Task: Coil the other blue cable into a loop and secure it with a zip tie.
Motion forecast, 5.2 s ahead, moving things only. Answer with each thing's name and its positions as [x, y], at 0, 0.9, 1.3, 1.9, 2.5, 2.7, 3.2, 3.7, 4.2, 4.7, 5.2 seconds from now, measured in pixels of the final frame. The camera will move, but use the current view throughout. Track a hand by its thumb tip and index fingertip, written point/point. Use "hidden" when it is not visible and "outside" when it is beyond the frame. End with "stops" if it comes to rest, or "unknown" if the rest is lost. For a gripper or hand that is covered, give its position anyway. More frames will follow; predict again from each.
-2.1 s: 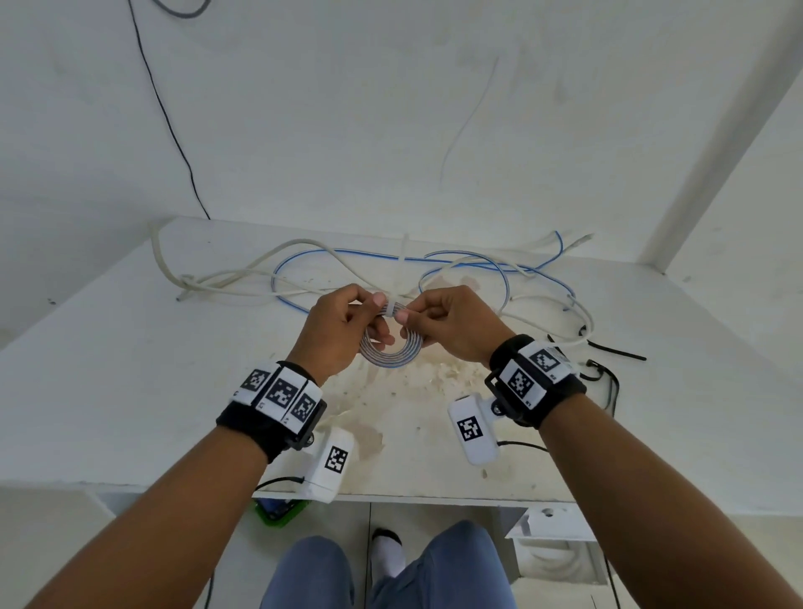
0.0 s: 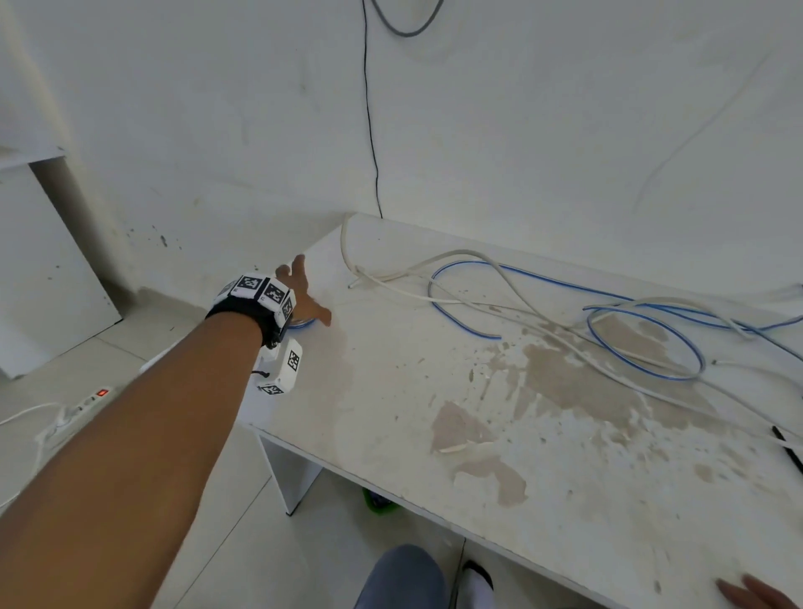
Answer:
blue cable: [646, 339] hidden hidden hidden [763, 282] [703, 241] [638, 218] [633, 244] [624, 258] [623, 253] [603, 266]

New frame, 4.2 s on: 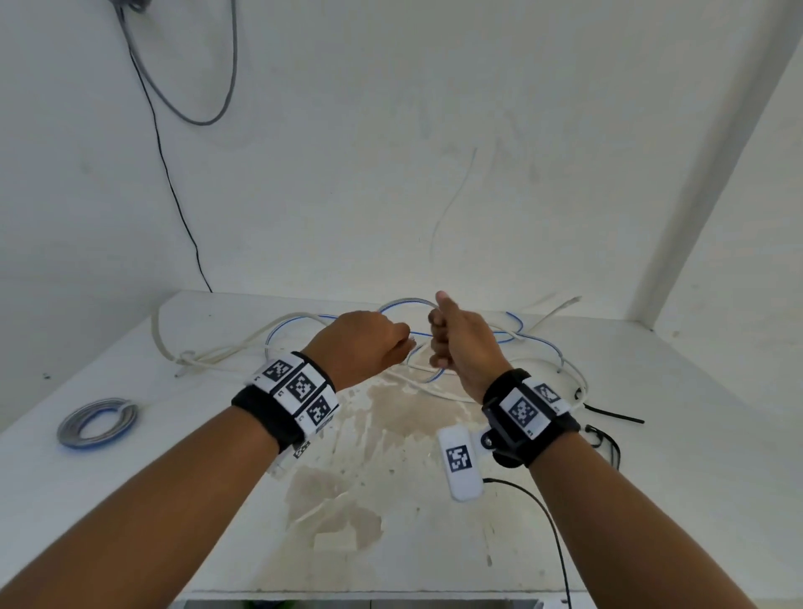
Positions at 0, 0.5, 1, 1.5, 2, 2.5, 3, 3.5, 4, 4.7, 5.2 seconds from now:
blue cable: [408, 304] [405, 301] [394, 314] [390, 316] [376, 324] [381, 361] [380, 342] [364, 337] [346, 316] [339, 308] [338, 313]
left hand: [413, 335]/[386, 343] [392, 311]/[405, 331] [383, 308]/[405, 316] [380, 302]/[401, 309] [358, 303]/[374, 313] [383, 323]/[386, 360] [368, 347]/[363, 362] [333, 339]/[355, 333] [328, 299]/[355, 299] [326, 305]/[354, 295] [329, 299]/[342, 294]
right hand: [439, 293]/[441, 327] [433, 300]/[413, 320] [400, 323]/[396, 361] [390, 331]/[391, 386] [407, 336]/[414, 354] [398, 353]/[402, 352] [391, 329]/[376, 335] [374, 344]/[372, 337] [365, 328]/[362, 340] [375, 322]/[347, 340] [359, 330]/[352, 340]

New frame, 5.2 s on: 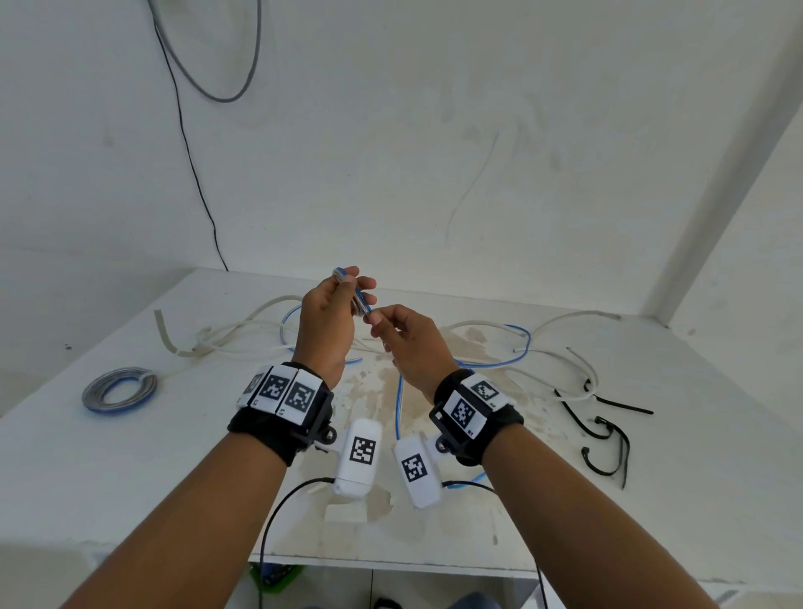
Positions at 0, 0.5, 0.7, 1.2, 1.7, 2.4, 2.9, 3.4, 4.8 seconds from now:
blue cable: [355, 293] [356, 303] [359, 311] [360, 345] [384, 340] [360, 328] [351, 305] [351, 310] [353, 365]
left hand: [347, 278]/[361, 273] [343, 282]/[361, 277] [340, 292]/[361, 289] [353, 316]/[373, 335] [370, 333]/[378, 367] [349, 327]/[356, 342] [340, 304]/[361, 292] [336, 282]/[358, 285] [362, 332]/[366, 361]
right hand: [375, 310]/[368, 320] [370, 329]/[375, 345] [377, 337]/[374, 357] [383, 352]/[398, 362] [386, 337]/[379, 347] [371, 341]/[375, 333] [366, 324]/[347, 344] [367, 338]/[356, 353] [379, 346]/[384, 368]

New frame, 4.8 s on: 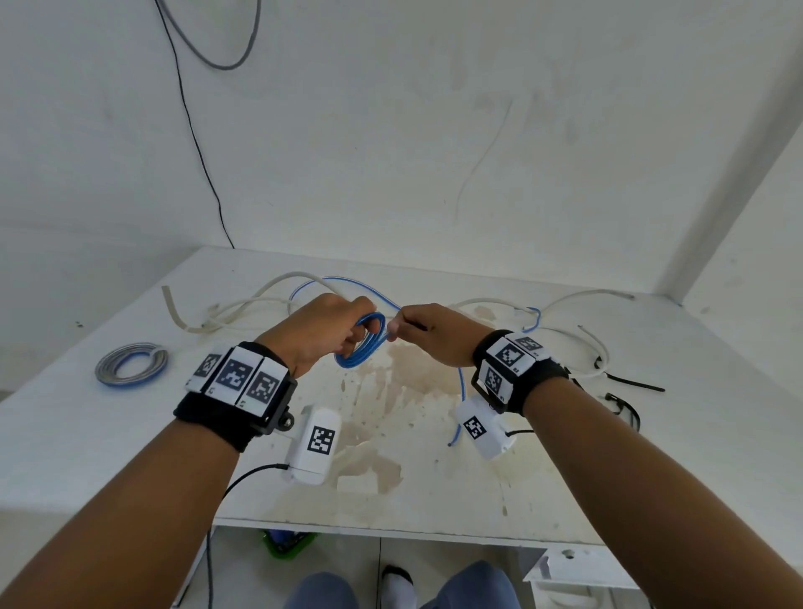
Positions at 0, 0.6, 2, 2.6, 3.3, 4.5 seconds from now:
blue cable: [363, 340] [379, 322] [346, 281] [360, 291] [363, 299] [388, 316]
left hand: [372, 306]/[376, 335] [363, 327]/[366, 334] [352, 281]/[363, 297] [347, 267]/[368, 270] [339, 283]/[362, 289] [377, 318]/[380, 311]
right hand: [389, 322]/[393, 344] [396, 327]/[383, 320] [374, 342]/[361, 339] [375, 324]/[377, 327] [393, 309]/[398, 304] [406, 304]/[406, 304]

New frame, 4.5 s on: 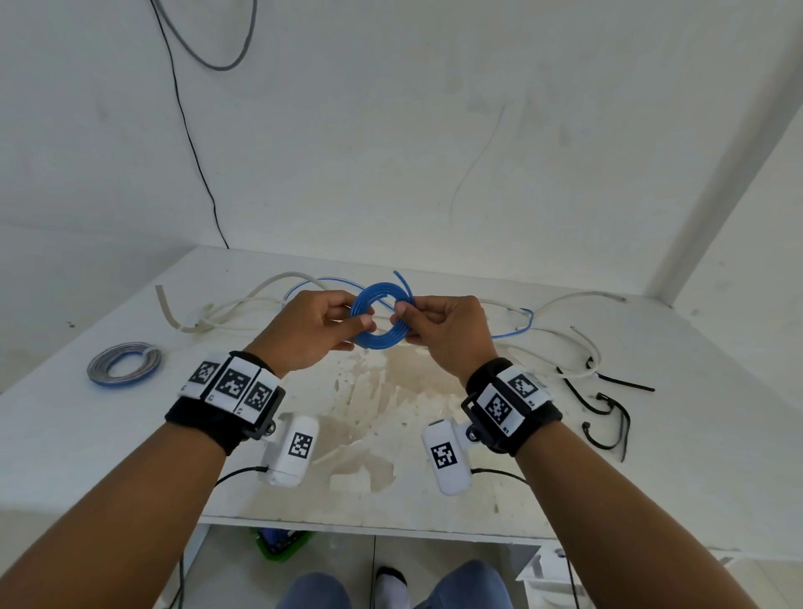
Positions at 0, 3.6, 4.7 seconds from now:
blue cable: [381, 315] hidden [386, 336]

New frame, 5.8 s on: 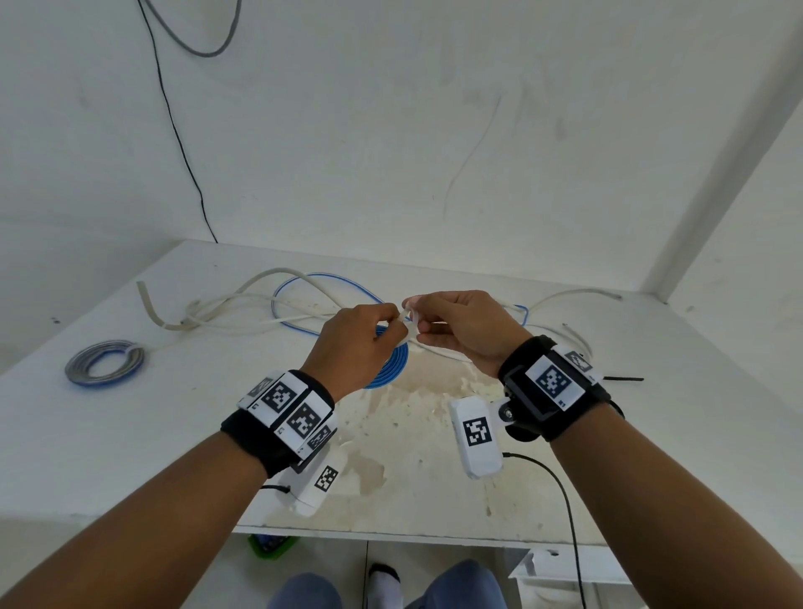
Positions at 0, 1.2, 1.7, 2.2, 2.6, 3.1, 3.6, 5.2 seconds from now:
blue cable: [389, 359] [392, 360] [404, 368] [399, 366] [400, 368] [399, 380] [372, 351] hidden
white zip tie: [408, 319] [400, 318] [409, 324] [409, 318] [409, 321] [412, 322] [368, 319] hidden
left hand: [402, 318]/[395, 331] [382, 319]/[394, 330] [394, 323]/[407, 336] [391, 327]/[409, 338] [404, 313]/[414, 336] [411, 330]/[411, 350] [361, 309]/[379, 324] unknown
right hand: [415, 301]/[403, 308] [414, 281]/[416, 283] [409, 292]/[418, 296] [408, 293]/[421, 298] [408, 293]/[426, 301] [405, 308]/[422, 321] [389, 345]/[391, 353] unknown

